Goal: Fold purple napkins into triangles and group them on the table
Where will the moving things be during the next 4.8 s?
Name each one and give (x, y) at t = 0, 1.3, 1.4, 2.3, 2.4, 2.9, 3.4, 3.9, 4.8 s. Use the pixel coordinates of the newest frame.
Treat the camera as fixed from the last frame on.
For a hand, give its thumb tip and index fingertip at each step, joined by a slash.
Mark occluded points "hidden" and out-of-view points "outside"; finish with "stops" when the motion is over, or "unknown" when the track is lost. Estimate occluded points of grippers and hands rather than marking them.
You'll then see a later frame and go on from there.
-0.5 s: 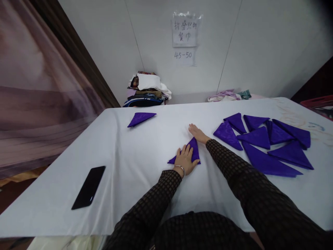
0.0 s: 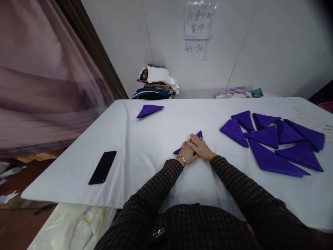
left hand: (200, 154)/(200, 140) (189, 152)/(189, 142) (193, 154)/(191, 141) (193, 153)/(187, 142) (194, 150)/(188, 141) (200, 150)/(192, 138) (200, 149)/(193, 138) (202, 151)/(194, 139) (200, 151)/(196, 139)
right hand: (189, 144)/(188, 136) (186, 149)/(186, 138) (186, 148)/(186, 138) (192, 135)/(192, 129) (192, 136)/(193, 129) (193, 135)/(193, 129) (194, 132)/(196, 125) (189, 138)/(189, 132) (190, 141)/(191, 133)

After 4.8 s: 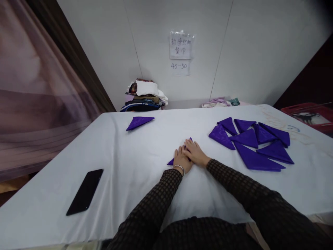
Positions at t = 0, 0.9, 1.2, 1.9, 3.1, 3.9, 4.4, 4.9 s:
left hand: (194, 158)/(188, 147) (170, 168)/(168, 161) (172, 164)/(172, 162) (173, 167)/(174, 170) (194, 168)/(186, 154) unknown
right hand: (183, 149)/(183, 141) (184, 157)/(184, 147) (183, 158)/(184, 147) unknown

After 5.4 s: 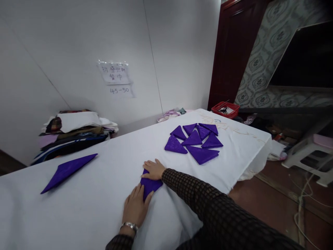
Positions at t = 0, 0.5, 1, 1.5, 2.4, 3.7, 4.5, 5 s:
purple cloth napkin: (148, 184) (150, 185) (149, 193) (145, 196) (161, 183) (230, 129) (227, 133) (225, 135)
left hand: (150, 193)/(143, 186) (142, 181)/(140, 180) (148, 187)/(143, 194) (143, 189)/(146, 184) (158, 175)/(158, 171) (181, 176)/(181, 177) stops
right hand: (141, 176)/(142, 167) (141, 174)/(142, 167) (145, 179)/(142, 167) (150, 178)/(148, 171) (169, 173)/(163, 168) (231, 131)/(231, 127) unknown

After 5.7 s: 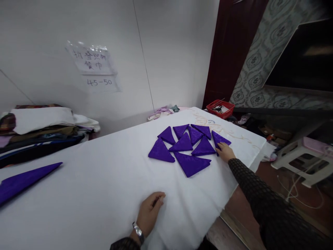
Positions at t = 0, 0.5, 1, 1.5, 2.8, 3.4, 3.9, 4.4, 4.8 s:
purple cloth napkin: (18, 184) (18, 184) (18, 184) (18, 184) (40, 186) (112, 207) (97, 212) (99, 234) (107, 225)
left hand: (162, 198)/(165, 196) (154, 208)/(158, 206) (124, 242)/(125, 220) outside (1, 211)/outside (72, 226)/(84, 224) unknown
right hand: (216, 149)/(216, 145) (214, 153)/(214, 148) (170, 193)/(164, 179) outside (118, 237)/(108, 226) (111, 219)/(118, 188) (111, 200)/(114, 186) (131, 200)/(128, 190) (127, 228)/(122, 212)

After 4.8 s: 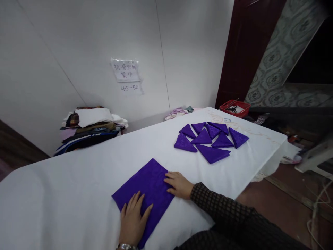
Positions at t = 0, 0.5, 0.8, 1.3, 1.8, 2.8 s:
purple cloth napkin: (147, 194) (143, 201) (141, 198) (136, 204) (140, 189) (144, 207)
left hand: (149, 205)/(146, 195) (143, 203)/(145, 203) (137, 204)/(141, 204) (119, 189)/(122, 194) unknown
right hand: (167, 192)/(162, 181) (165, 188)/(167, 189) (160, 184)/(162, 185) (153, 174)/(156, 176) (155, 142)/(152, 146) (174, 199)/(171, 203)

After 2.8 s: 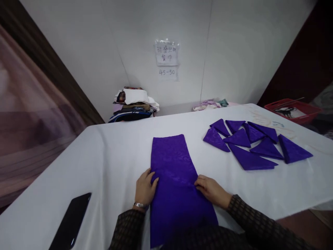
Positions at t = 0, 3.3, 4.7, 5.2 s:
purple cloth napkin: (175, 184) (171, 154) (175, 160) (177, 160)
right hand: (198, 187)/(194, 189) (224, 154)/(218, 152) (206, 143)/(208, 146) (204, 142)/(205, 145)

